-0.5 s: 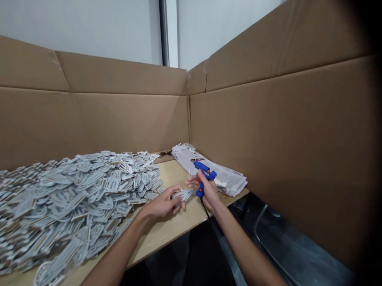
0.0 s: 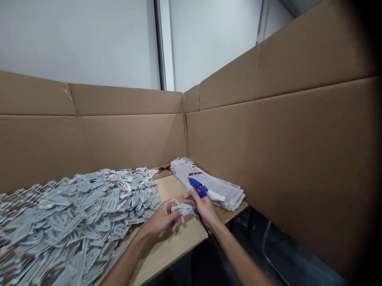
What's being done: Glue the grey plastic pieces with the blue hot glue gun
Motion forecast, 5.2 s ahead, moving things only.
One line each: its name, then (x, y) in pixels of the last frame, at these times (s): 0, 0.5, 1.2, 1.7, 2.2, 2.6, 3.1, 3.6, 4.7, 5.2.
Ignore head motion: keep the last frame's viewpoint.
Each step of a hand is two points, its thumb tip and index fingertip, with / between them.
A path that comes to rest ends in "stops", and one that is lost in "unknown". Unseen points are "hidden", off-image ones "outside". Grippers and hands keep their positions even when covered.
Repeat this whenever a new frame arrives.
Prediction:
blue hot glue gun: (198, 188) (195, 191) (191, 199) (189, 201) (189, 201) (187, 203) (181, 205) (194, 190) (194, 196) (194, 197)
grey arched plastic piece: (182, 210) (179, 204) (171, 203) (171, 204) (170, 204) (171, 203) (170, 202) (178, 229) (181, 229) (178, 219)
left hand: (185, 209)/(180, 210) (181, 203)/(178, 209) (174, 198)/(173, 203) (174, 199)/(173, 206) (174, 199)/(173, 207) (174, 198)/(175, 206) (176, 198)/(172, 205) (186, 223)/(189, 230) (183, 224)/(177, 235) (182, 214)/(174, 225)
right hand: (191, 187)/(187, 196) (187, 191)/(186, 201) (185, 204)/(187, 208) (184, 207)/(188, 212) (183, 207)/(189, 212) (181, 210)/(189, 213) (184, 210)/(185, 211) (189, 192)/(184, 202) (186, 197)/(188, 209) (193, 195)/(190, 206)

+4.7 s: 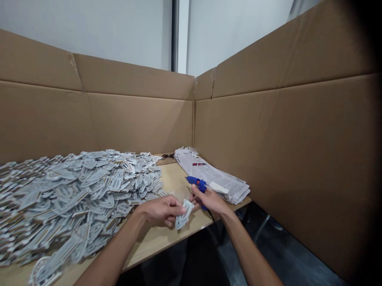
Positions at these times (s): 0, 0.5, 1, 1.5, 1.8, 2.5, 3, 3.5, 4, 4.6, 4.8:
blue hot glue gun: (198, 184) (199, 185) (198, 182) (205, 179) (203, 179) (203, 181) (202, 180) (192, 188) (183, 194) (194, 185) (195, 184)
grey arched plastic piece: (184, 214) (181, 205) (184, 218) (165, 177) (142, 156) (89, 148) hidden hidden hidden hidden hidden
grey arched plastic piece: hidden hidden hidden hidden hidden hidden hidden (160, 180) (147, 175) (165, 188) (169, 189)
left hand: (187, 210)/(179, 220) (186, 200)/(177, 210) (189, 214)/(177, 219) (169, 172)/(164, 182) (145, 155)/(139, 167) (89, 144)/(81, 151) (161, 182)/(162, 182) (163, 181)/(159, 187) (155, 181)/(148, 178) (167, 181)/(164, 188) (172, 186)/(166, 187)
right hand: (191, 185)/(191, 197) (199, 184)/(194, 194) (199, 182)/(191, 190) (208, 177)/(200, 187) (205, 179)/(198, 188) (203, 183)/(193, 185) (197, 185)/(191, 184) unknown

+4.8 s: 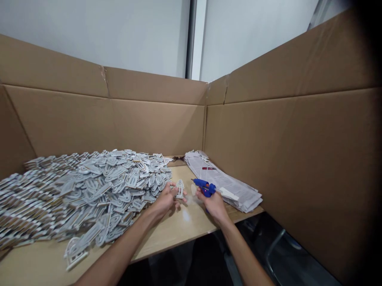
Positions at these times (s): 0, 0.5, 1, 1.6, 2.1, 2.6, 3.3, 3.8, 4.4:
blue hot glue gun: (205, 187) (199, 189) (204, 186) (197, 189) (201, 188) (195, 194) (195, 193) (196, 193) (190, 198)
grey arched plastic piece: (180, 190) (181, 188) (186, 194) (185, 195) (181, 189) (178, 186) stops
left hand: (183, 186)/(177, 187) (190, 194)/(184, 186) (194, 203)/(191, 191) (194, 201)/(191, 189) (186, 187)/(184, 189) (185, 192)/(184, 188) (183, 192)/(185, 190) (182, 195)/(186, 192) (183, 191)/(184, 195)
right hand: (197, 191)/(198, 189) (189, 194)/(191, 191) (195, 190)/(196, 189) (191, 193)/(193, 192) (194, 191)/(196, 193) (189, 196)/(189, 197) (188, 196)/(189, 195) (189, 196)/(192, 197) (192, 205)/(190, 202)

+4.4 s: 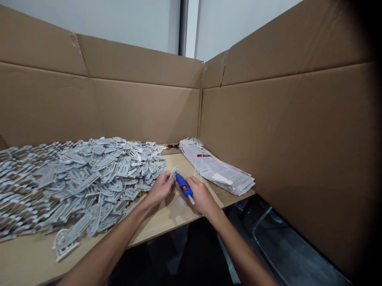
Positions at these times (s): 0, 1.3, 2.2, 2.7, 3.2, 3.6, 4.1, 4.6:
blue hot glue gun: (184, 186) (207, 171) (200, 172) (186, 176) (192, 176) (189, 177) (188, 179) (187, 179)
grey arched plastic piece: (173, 174) (185, 188) (175, 177) (173, 177) (172, 178) (172, 181) stops
left hand: (177, 179)/(178, 183) (188, 190)/(184, 195) (178, 175)/(172, 181) unknown
right hand: (187, 192)/(185, 189) (200, 168)/(193, 174) (193, 175)/(190, 181) (180, 185)/(179, 179) (185, 182)/(183, 176) (184, 182)/(186, 184) (182, 184)/(184, 186) (182, 185)/(183, 186)

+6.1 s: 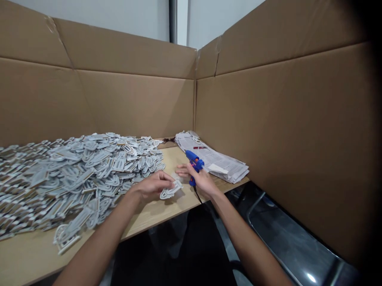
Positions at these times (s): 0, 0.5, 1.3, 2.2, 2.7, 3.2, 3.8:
blue hot glue gun: (195, 162) (189, 166) (191, 164) (192, 167) (190, 168) (197, 164) (205, 158)
grey arched plastic piece: (171, 190) (170, 185) (175, 192) (144, 154) hidden hidden hidden
left hand: (176, 187)/(175, 188) (176, 181)/(172, 187) (181, 188)/(175, 196) (146, 147)/(145, 155) (126, 133)/(124, 133) (156, 175)/(161, 175) (163, 174)/(165, 170)
right hand: (186, 164)/(181, 167) (182, 169)/(182, 174) (183, 166)/(182, 171) (185, 170)/(185, 170) (185, 172)/(187, 174) (191, 168)/(195, 170) (201, 162)/(201, 165)

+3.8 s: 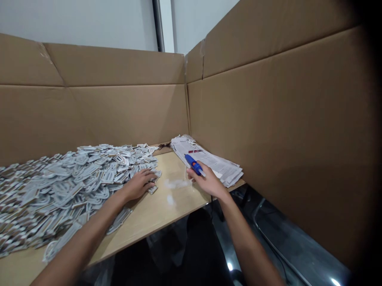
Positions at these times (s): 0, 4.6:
blue hot glue gun: (194, 165) (214, 165)
left hand: (156, 183)/(159, 178) (172, 172)/(178, 166)
right hand: (189, 170)/(191, 172) (208, 162)/(207, 174)

